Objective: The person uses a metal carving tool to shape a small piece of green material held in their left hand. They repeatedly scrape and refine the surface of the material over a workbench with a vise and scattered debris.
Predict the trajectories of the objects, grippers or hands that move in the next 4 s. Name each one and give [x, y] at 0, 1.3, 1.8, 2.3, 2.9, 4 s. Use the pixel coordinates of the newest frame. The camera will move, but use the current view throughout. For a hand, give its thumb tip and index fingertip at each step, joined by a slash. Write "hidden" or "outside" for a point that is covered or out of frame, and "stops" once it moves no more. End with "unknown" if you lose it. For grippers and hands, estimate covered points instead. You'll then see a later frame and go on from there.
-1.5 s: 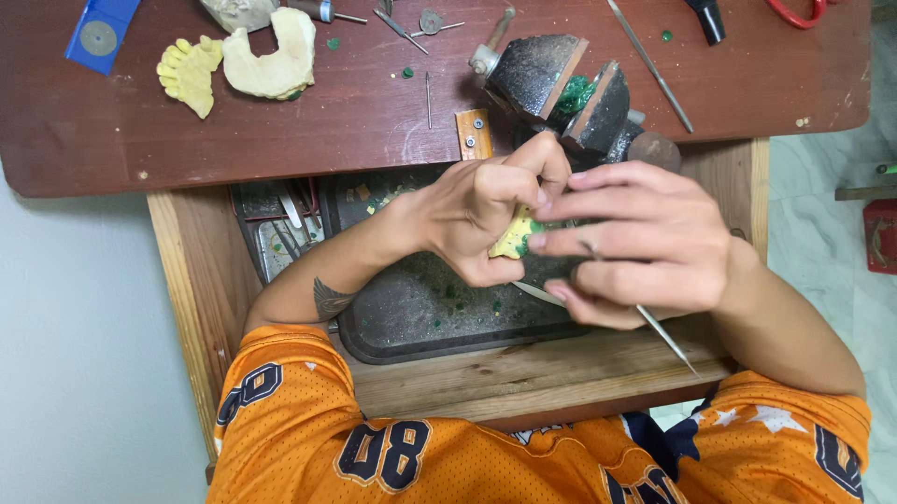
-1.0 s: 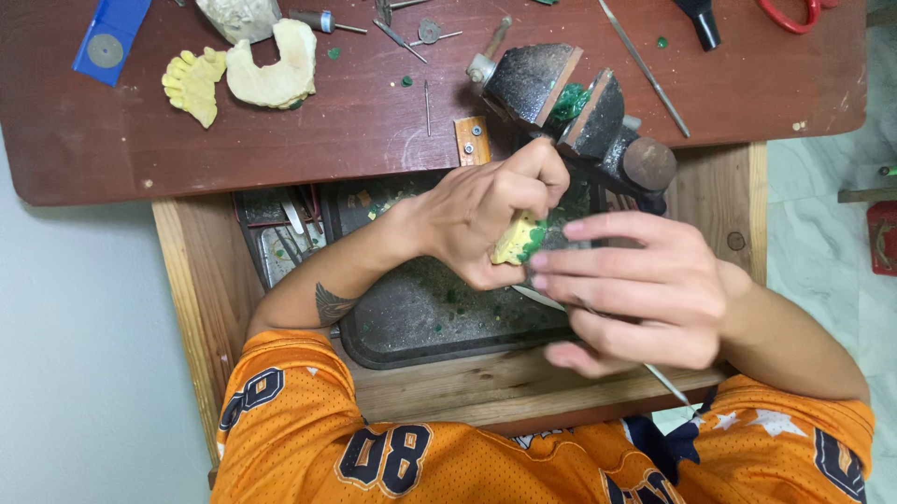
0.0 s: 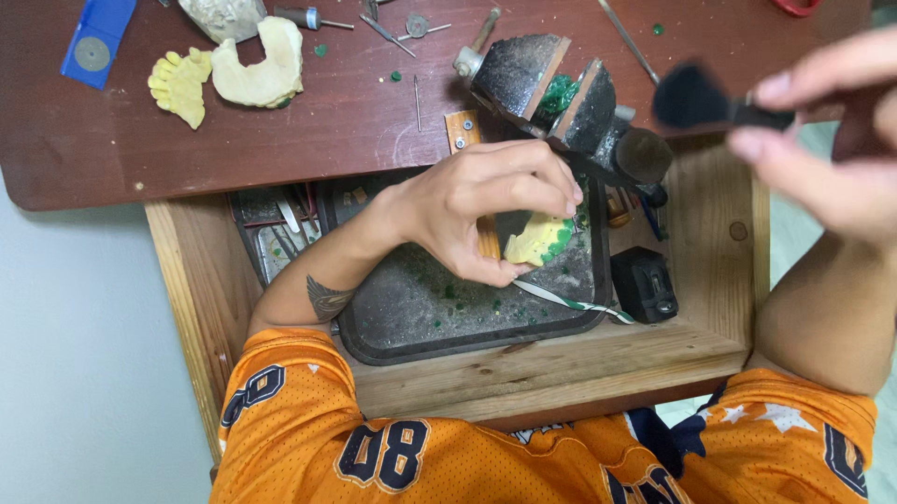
metal carving tool: hidden [709, 349] [715, 384] [699, 399] [742, 391] [709, 339]
black dusting brush: [720, 105] [595, 241] [600, 274] [570, 297] [595, 283] [616, 215]
left hand: [538, 259]/[567, 215] [551, 272]/[566, 210] [546, 265]/[568, 213] [543, 255]/[563, 225] [540, 252]/[548, 232] [538, 285]/[554, 223]
right hand: [739, 138]/[778, 80] [611, 282]/[671, 300] [621, 313]/[670, 317] [625, 350]/[619, 334] [631, 334]/[667, 327] [651, 283]/[636, 243]

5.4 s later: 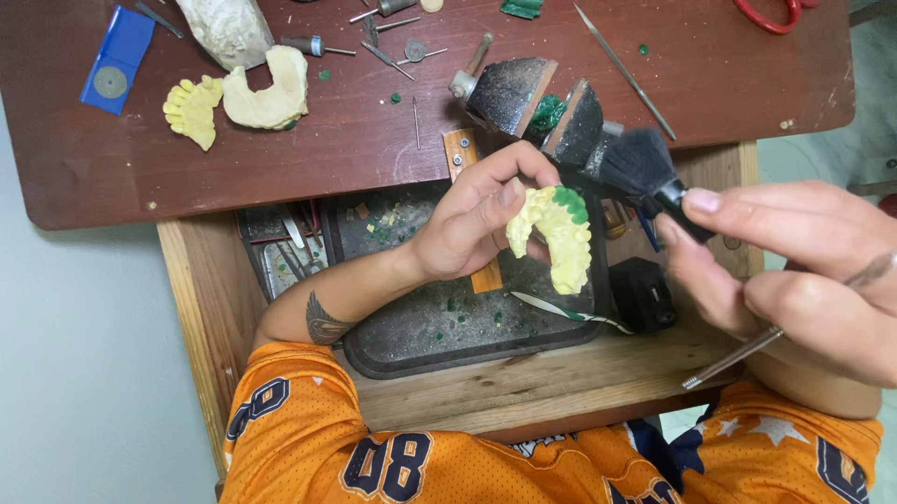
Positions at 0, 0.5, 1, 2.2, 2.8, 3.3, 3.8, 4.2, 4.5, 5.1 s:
yellow dental model with green wax: [558, 228] [555, 237] [553, 228] [554, 224] [533, 228] [509, 237] [504, 236] [506, 237] [508, 230] [503, 226]
metal carving tool: [778, 330] [741, 341] [781, 313] [825, 164] [747, 95] [701, 252] [680, 259] [688, 259] [688, 267] [684, 247]
black dusting brush: [659, 185] [608, 218] [666, 165] [754, 23] [668, 17] [656, 42] stops
left hand: [523, 193]/[555, 196] [517, 194]/[552, 196] [521, 184]/[554, 193] [514, 182]/[564, 172] [542, 223]/[568, 183] [525, 224]/[537, 174] [532, 225]/[540, 169] [535, 252]/[532, 196] [537, 242]/[536, 188] [534, 236]/[529, 184]
right hand: [673, 254]/[758, 306] [629, 268]/[725, 309] [684, 226]/[761, 285] [778, 28]/[826, 90] [700, 11]/[771, 61] [589, 236]/[608, 211] [567, 253]/[590, 243] [571, 251]/[603, 240] [558, 247]/[602, 240] [566, 255]/[608, 240]

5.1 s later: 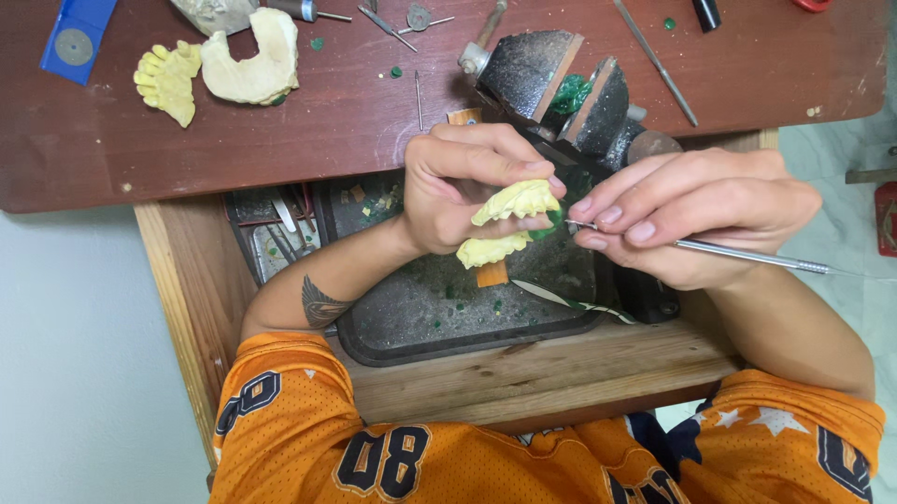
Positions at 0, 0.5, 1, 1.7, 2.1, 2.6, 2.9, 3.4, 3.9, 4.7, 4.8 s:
metal carving tool: [715, 249] [709, 267] [710, 264] [710, 263] [708, 265] [707, 265] [708, 265] [712, 256] stops
right hand: [582, 253]/[630, 239] [587, 261]/[618, 256] [586, 263]/[615, 253] [582, 250]/[618, 251] [581, 244]/[617, 251] [578, 240]/[618, 250] [577, 240]/[617, 249] [584, 245]/[633, 251] stops

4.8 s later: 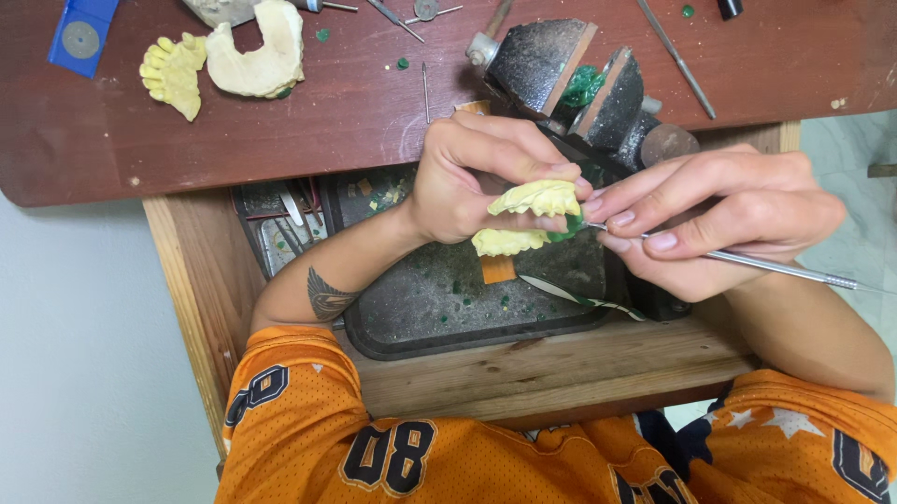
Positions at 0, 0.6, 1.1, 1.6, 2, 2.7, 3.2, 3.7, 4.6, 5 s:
metal carving tool: [733, 258] [728, 262] [730, 258] [732, 251] [734, 251] [733, 251] [724, 280] [732, 279] [729, 270] [728, 269]
left hand: [562, 238]/[570, 179] [551, 215]/[562, 190] [557, 228]/[562, 186] [560, 231]/[555, 191] [556, 228]/[552, 188] [557, 219]/[543, 169] [564, 226]/[547, 185] [562, 220]/[552, 186] [553, 232]/[571, 177] [553, 235]/[570, 178]
right hand: [606, 244]/[649, 251] [590, 255]/[641, 254] [595, 247]/[642, 248] [600, 234]/[648, 238] [595, 231]/[644, 237] [596, 227]/[642, 219] [585, 228]/[635, 239] [592, 225]/[639, 239] [581, 250]/[638, 253] [582, 250]/[635, 250]

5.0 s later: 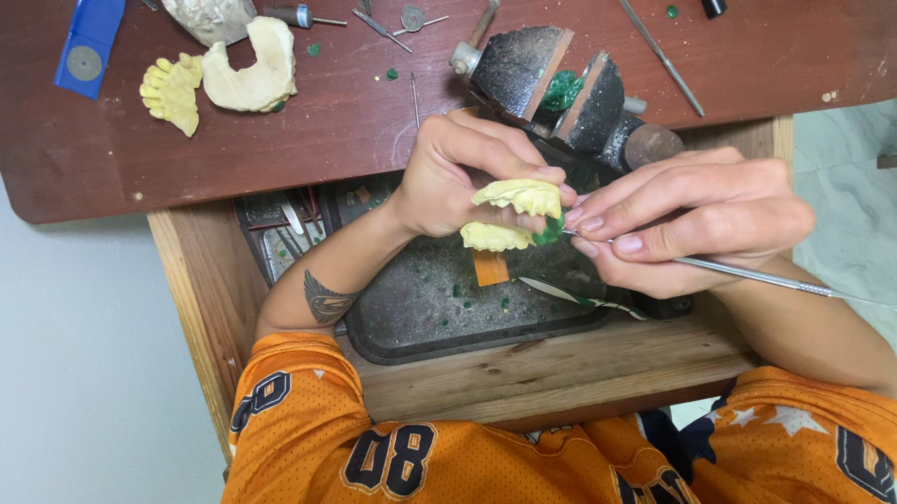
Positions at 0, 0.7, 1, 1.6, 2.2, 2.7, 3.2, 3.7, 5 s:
left hand: [542, 237]/[556, 180] [544, 238]/[551, 184] [542, 239]/[548, 190] [540, 241]/[543, 191] [535, 241]/[549, 189] [535, 240]/[550, 190] [534, 238]/[547, 191] [548, 215]/[548, 180] [548, 215]/[546, 183]

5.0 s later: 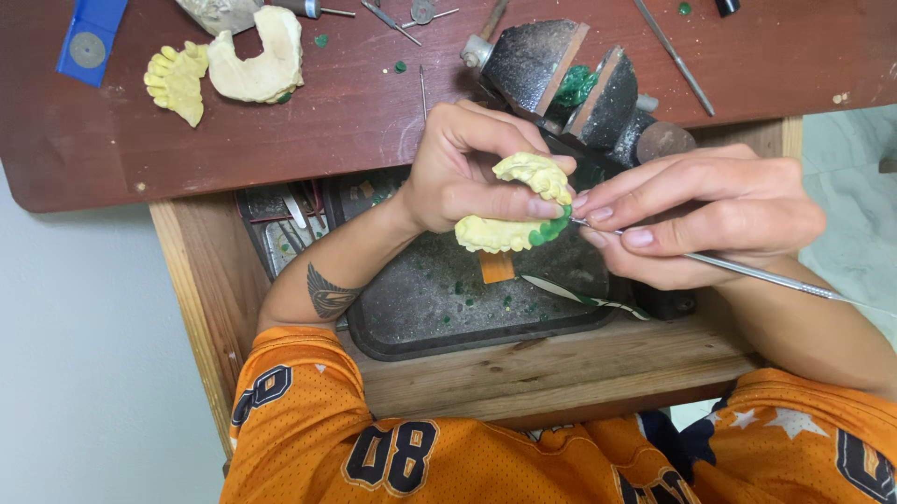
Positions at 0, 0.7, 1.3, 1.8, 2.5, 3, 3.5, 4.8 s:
metal carving tool: [718, 262] [720, 263] [728, 247] [731, 247] [727, 251] [726, 251] [728, 251] [723, 280]
right hand: [575, 247]/[626, 246] [572, 244]/[623, 241] [574, 228]/[627, 231] [571, 233]/[625, 232] [573, 242]/[618, 234] [575, 232]/[625, 233] [577, 231]/[625, 232] [570, 225]/[611, 229]

